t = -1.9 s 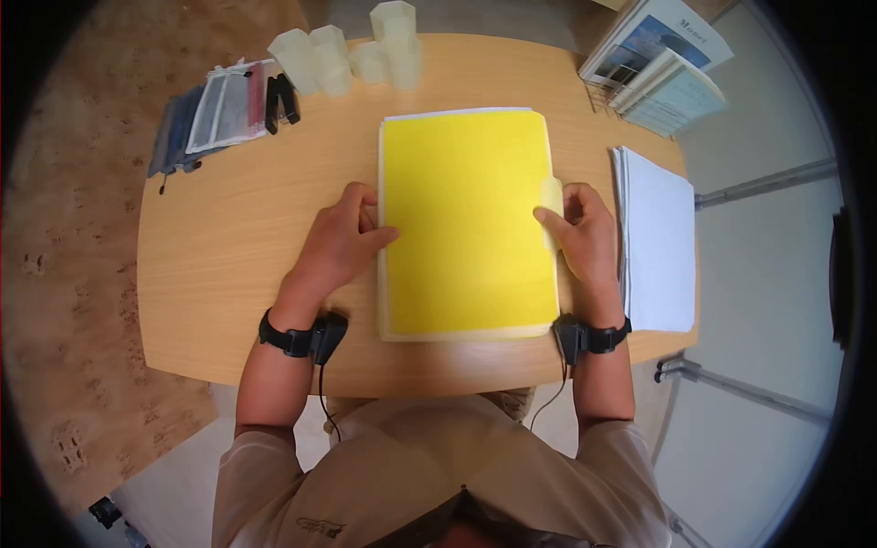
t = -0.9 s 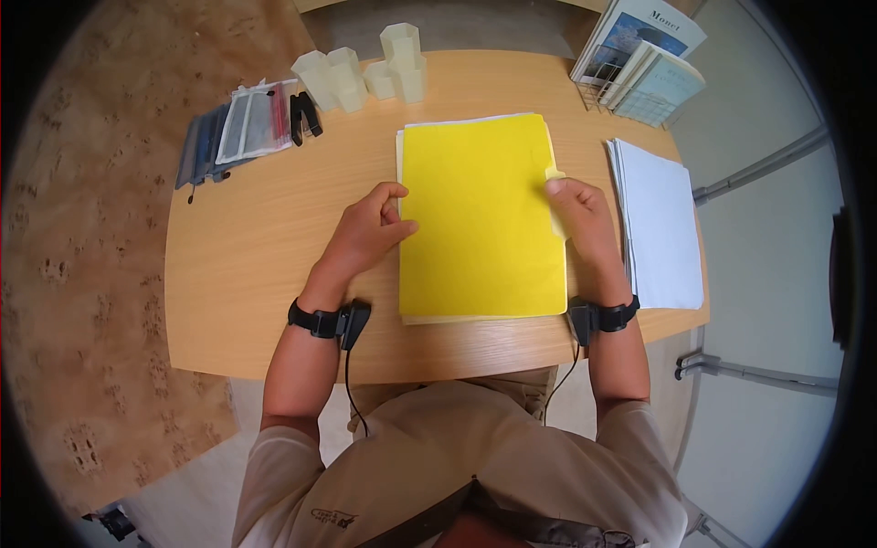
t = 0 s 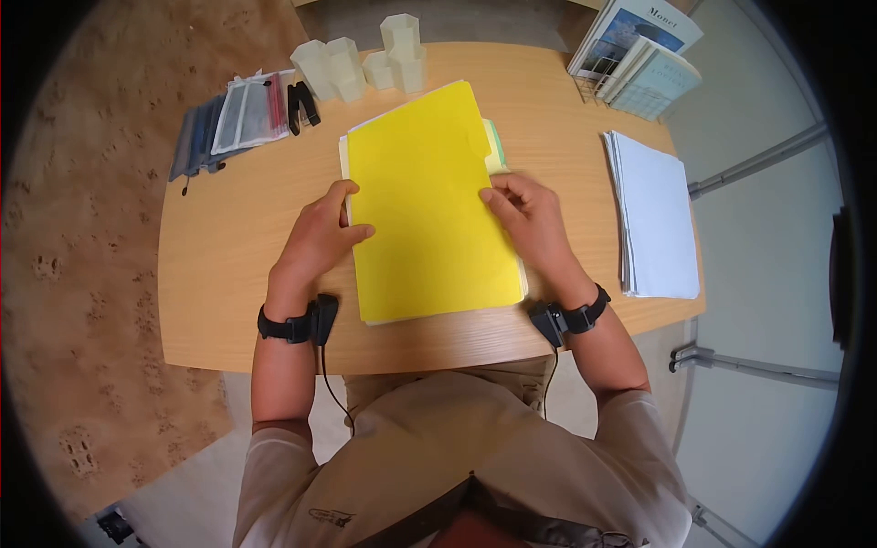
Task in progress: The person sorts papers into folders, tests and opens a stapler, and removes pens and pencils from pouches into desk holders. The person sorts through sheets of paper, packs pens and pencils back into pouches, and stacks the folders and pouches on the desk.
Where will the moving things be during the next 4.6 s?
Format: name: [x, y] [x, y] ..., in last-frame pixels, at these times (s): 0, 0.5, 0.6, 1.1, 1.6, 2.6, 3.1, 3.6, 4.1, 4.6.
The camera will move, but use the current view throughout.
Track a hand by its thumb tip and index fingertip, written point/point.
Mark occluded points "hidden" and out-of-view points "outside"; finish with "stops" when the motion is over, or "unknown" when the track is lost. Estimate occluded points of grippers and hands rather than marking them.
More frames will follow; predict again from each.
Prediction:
yellow file folder: [430, 212] [432, 210] [433, 207] [423, 208] [409, 200] [392, 229] [435, 215] [417, 215] [238, 258] [239, 256]
white paper sheets: hidden [483, 143] [491, 143] [483, 146] [471, 220] [653, 220] stops
left hand: [368, 231]/[354, 195] [370, 232]/[355, 198] [372, 231]/[355, 198] [428, 320]/[422, 248] [426, 301]/[423, 265] [333, 317]/[327, 291] [362, 278]/[334, 242] [352, 274]/[364, 248] [200, 295]/[190, 284] [376, 264]/[357, 221]
right hand: [490, 190]/[493, 180] [478, 188]/[476, 180] [481, 180]/[470, 175] [486, 178]/[466, 170] [459, 216]/[449, 198] [645, 234]/[656, 207] [513, 249]/[527, 196] [514, 259]/[508, 248] [504, 240]/[512, 211] [490, 232]/[508, 225]

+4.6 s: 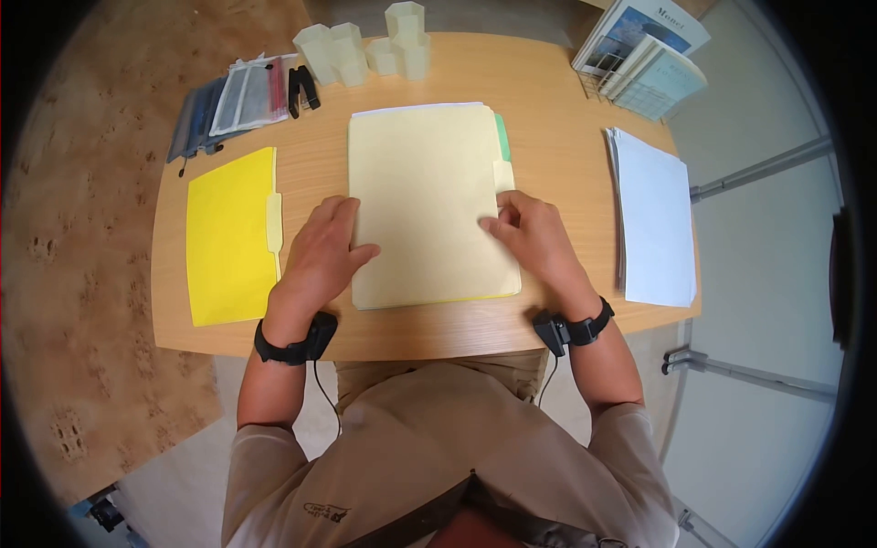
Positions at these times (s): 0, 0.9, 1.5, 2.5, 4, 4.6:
manila file folder: [432, 205] [418, 185] [446, 197] [426, 206] [231, 232] [231, 232]
manila file folder: hidden hidden hidden hidden [431, 203] [420, 186]
white paper sheets: hidden [478, 241] [652, 206] [653, 219] stops
left hand: [370, 249]/[353, 205] [409, 289]/[407, 254] [397, 277]/[388, 274] [338, 252]/[332, 238] [392, 316]/[378, 246] [362, 273]/[361, 266]
right hand: [488, 221]/[506, 214] [498, 185]/[479, 189] [698, 231]/[691, 233] [509, 255]/[506, 234] [474, 206]/[491, 225] [494, 210]/[514, 189]

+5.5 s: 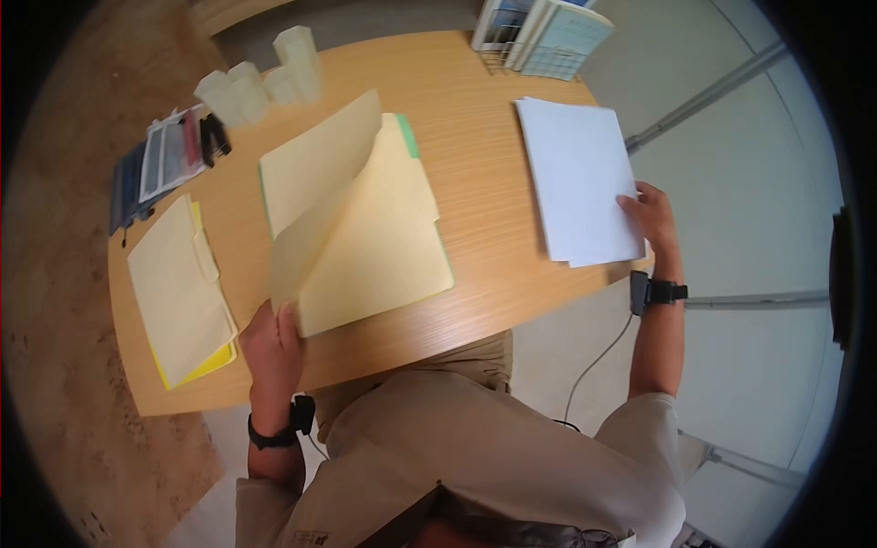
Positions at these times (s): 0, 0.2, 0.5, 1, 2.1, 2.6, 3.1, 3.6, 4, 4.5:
manila file folder: [356, 219] [351, 219] [360, 239] [313, 233] [177, 299] stops
yellow file folder: hidden hidden [323, 140] [323, 140] [338, 218] [336, 216] [312, 228] [312, 219] [354, 213] [357, 228]
white paper sheets: hidden hidden hidden hidden hidden [403, 171] [354, 201] [450, 190] [587, 181] [586, 178]
left hand: [285, 304]/[286, 302] [284, 310]/[284, 291] [301, 342]/[322, 306] [236, 311]/[238, 308] [326, 324]/[296, 272] [327, 331]/[294, 275] [341, 330]/[306, 269] [312, 312]/[304, 310] [316, 310]/[305, 306] [326, 337]/[317, 289]
right hand: [621, 199]/[623, 186] [611, 184]/[616, 171] [448, 227]/[424, 218] [396, 266]/[385, 250] [389, 198]/[389, 215] [389, 178]/[376, 184] [356, 217]/[329, 215] [510, 176]/[505, 158] [635, 189]/[635, 171] [442, 217]/[409, 212]

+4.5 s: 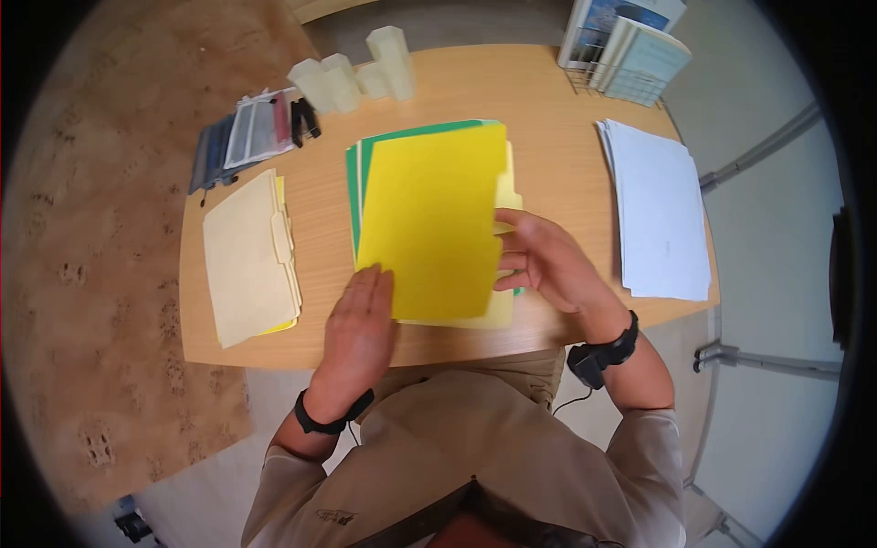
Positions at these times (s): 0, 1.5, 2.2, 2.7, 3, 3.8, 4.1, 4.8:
yellow file folder: [433, 223] [252, 261] stops
green file folder: [418, 199] [433, 212] [394, 205] [398, 200] [399, 200] [441, 209] [429, 210] [415, 239]
white paper sheets: hidden hidden [442, 210] [448, 207] [455, 201] [649, 207] stops
left hand: [386, 320]/[386, 274] [402, 313]/[383, 253] [365, 278]/[363, 283] [364, 278]/[364, 278] [365, 276]/[366, 279] [369, 276]/[365, 281] [361, 277]/[359, 266] [355, 295]/[353, 259]
right hand: [513, 224]/[484, 216] [491, 200]/[501, 204] [480, 205]/[510, 189] [477, 206]/[512, 188] [495, 193]/[521, 181] [688, 218]/[691, 214] [686, 217]/[694, 206] [469, 273]/[457, 242]

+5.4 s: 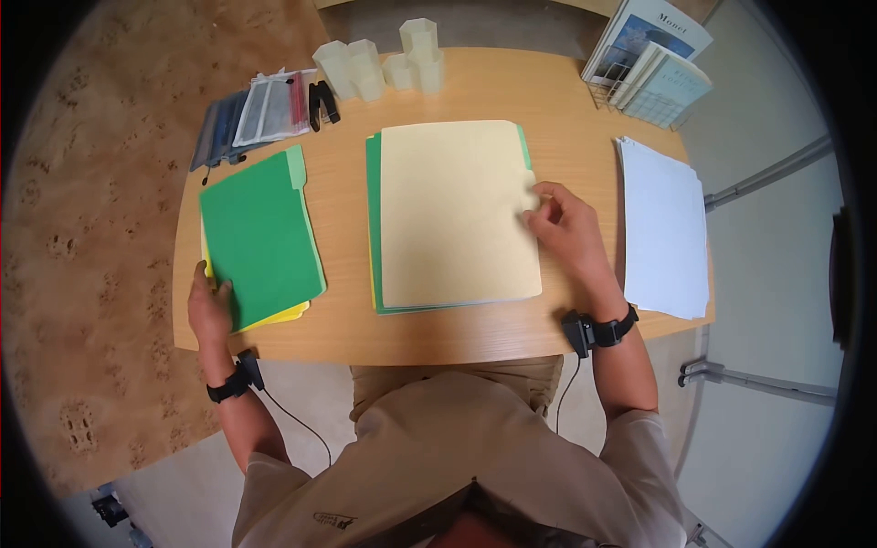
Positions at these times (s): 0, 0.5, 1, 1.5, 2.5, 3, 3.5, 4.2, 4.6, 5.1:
manila file folder: [458, 214] [456, 212] [459, 200] [450, 185] [442, 190] [447, 190] [458, 213] [429, 203] [460, 186] [276, 207]
white paper sheets: hidden hidden [519, 157] [519, 157] [480, 227] [485, 229] [661, 206] [664, 227] stops
left hand: [225, 284]/[209, 267] [413, 314]/[405, 252] [418, 311]/[407, 253] [386, 281]/[388, 259] [376, 276]/[376, 281] [376, 274]/[379, 274] [372, 270]/[374, 271] [356, 242]/[353, 244] [362, 253]/[371, 220] [224, 251]/[209, 217]
right hand: [528, 217]/[535, 199] [512, 211]/[528, 224] [495, 206]/[501, 228] [538, 194]/[539, 184] [509, 242]/[534, 221] [533, 225]/[546, 230] [711, 222]/[711, 226] [548, 246]/[546, 229] [521, 225]/[527, 183] [514, 211]/[512, 182]

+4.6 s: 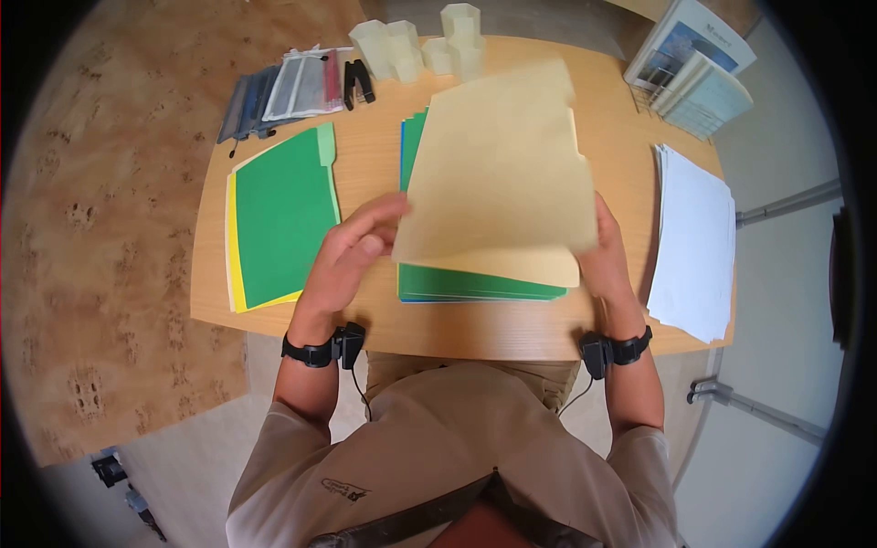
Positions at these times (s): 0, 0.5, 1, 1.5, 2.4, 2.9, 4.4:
manila file folder: [496, 178] [303, 185] [290, 197] stops
green file folder: [473, 278] [473, 278] [491, 200] [488, 198] [492, 185] [493, 179] [506, 171]
white paper sheets: hidden hidden hidden hidden [540, 233] [512, 242] [518, 275]
left hand: [391, 241]/[403, 207] [248, 226]/[234, 192] [391, 210]/[388, 169] [433, 182]/[420, 146] [443, 177]/[440, 152] [450, 182]/[438, 174] [481, 267]/[503, 187]
right hand: [555, 225]/[565, 183] [550, 211]/[550, 180] [550, 213]/[567, 186] [552, 208]/[567, 186] [547, 180]/[531, 163] [511, 195]/[519, 152] [526, 174]/[532, 151]

